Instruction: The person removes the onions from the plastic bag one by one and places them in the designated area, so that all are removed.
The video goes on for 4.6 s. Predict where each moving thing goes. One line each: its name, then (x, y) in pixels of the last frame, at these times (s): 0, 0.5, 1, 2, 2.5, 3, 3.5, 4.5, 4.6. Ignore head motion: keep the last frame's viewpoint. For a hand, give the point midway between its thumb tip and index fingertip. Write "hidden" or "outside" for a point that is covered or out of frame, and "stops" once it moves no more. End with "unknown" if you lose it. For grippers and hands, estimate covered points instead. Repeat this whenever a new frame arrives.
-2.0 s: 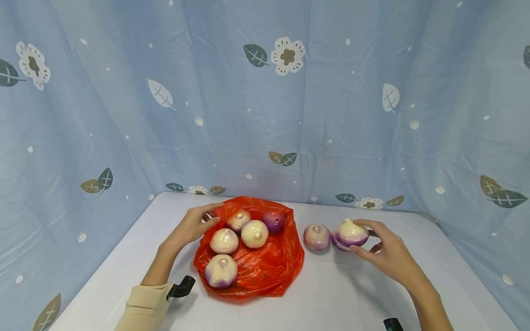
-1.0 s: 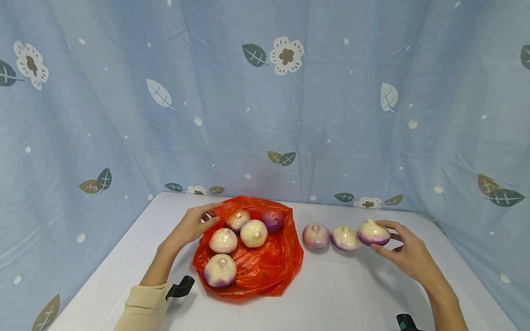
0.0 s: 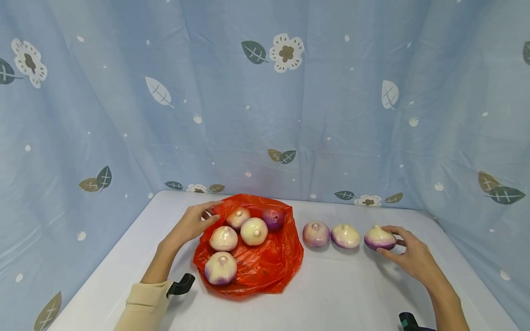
right hand: (381, 242) (380, 244) (380, 245) (380, 245) (379, 244) (381, 244) (380, 238) (347, 241) (341, 243)

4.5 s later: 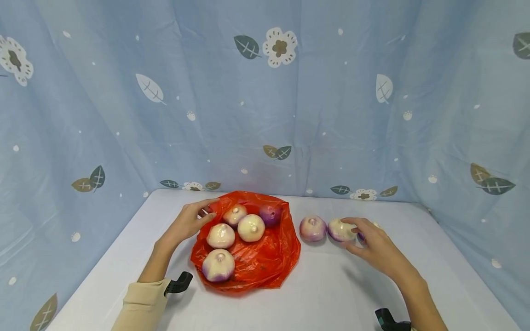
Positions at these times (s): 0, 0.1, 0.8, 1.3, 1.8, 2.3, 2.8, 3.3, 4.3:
right hand: (344, 236) (338, 237) (311, 251) (295, 251) (277, 244) (258, 238) (251, 233) (245, 228) (245, 237)

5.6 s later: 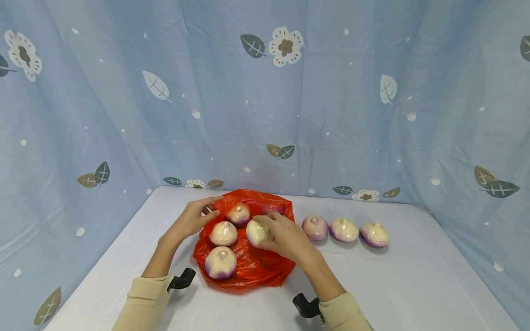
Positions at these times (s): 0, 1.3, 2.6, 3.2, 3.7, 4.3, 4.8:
cream and purple onion: (259, 232) (303, 232) (367, 222) (391, 223) (402, 228) (409, 235) (406, 240)
right hand: (253, 235) (299, 234) (369, 221) (393, 223) (403, 228) (410, 233) (407, 237)

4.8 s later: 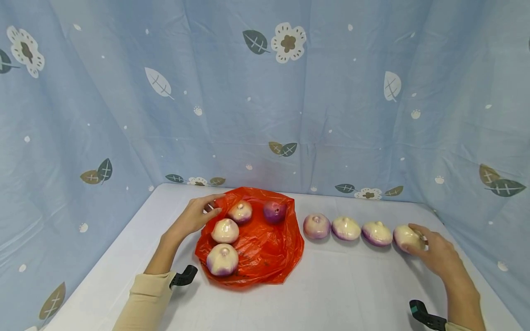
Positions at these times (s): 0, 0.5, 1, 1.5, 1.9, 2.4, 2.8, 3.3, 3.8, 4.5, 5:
right hand: (410, 236) (406, 235) (404, 235) (407, 235) (407, 230) (396, 225) (386, 226) (373, 227) (352, 229) (321, 242) (310, 245)

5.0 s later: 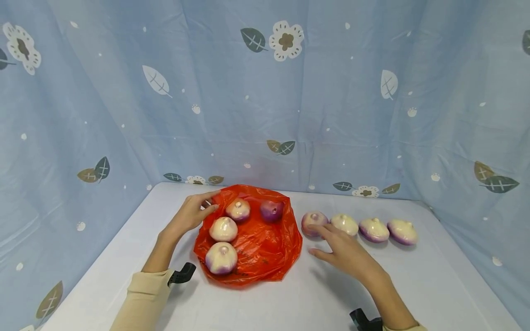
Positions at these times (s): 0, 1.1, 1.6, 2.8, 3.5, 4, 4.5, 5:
right hand: (308, 242) (266, 243) (238, 256) (216, 262) (216, 262) (220, 263) (221, 262) (227, 260)

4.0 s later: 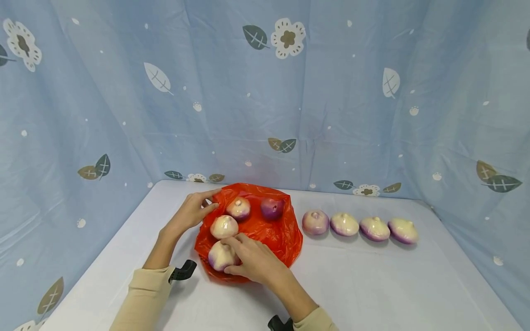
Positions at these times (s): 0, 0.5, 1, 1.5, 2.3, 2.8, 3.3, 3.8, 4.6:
cream and purple onion: (224, 256) (226, 255) (231, 254) (238, 250) (244, 246) (250, 240) (258, 240) (277, 238) (304, 238)
right hand: (220, 260) (222, 259) (227, 258) (235, 255) (242, 251) (249, 245) (256, 244) (277, 243) (305, 242)

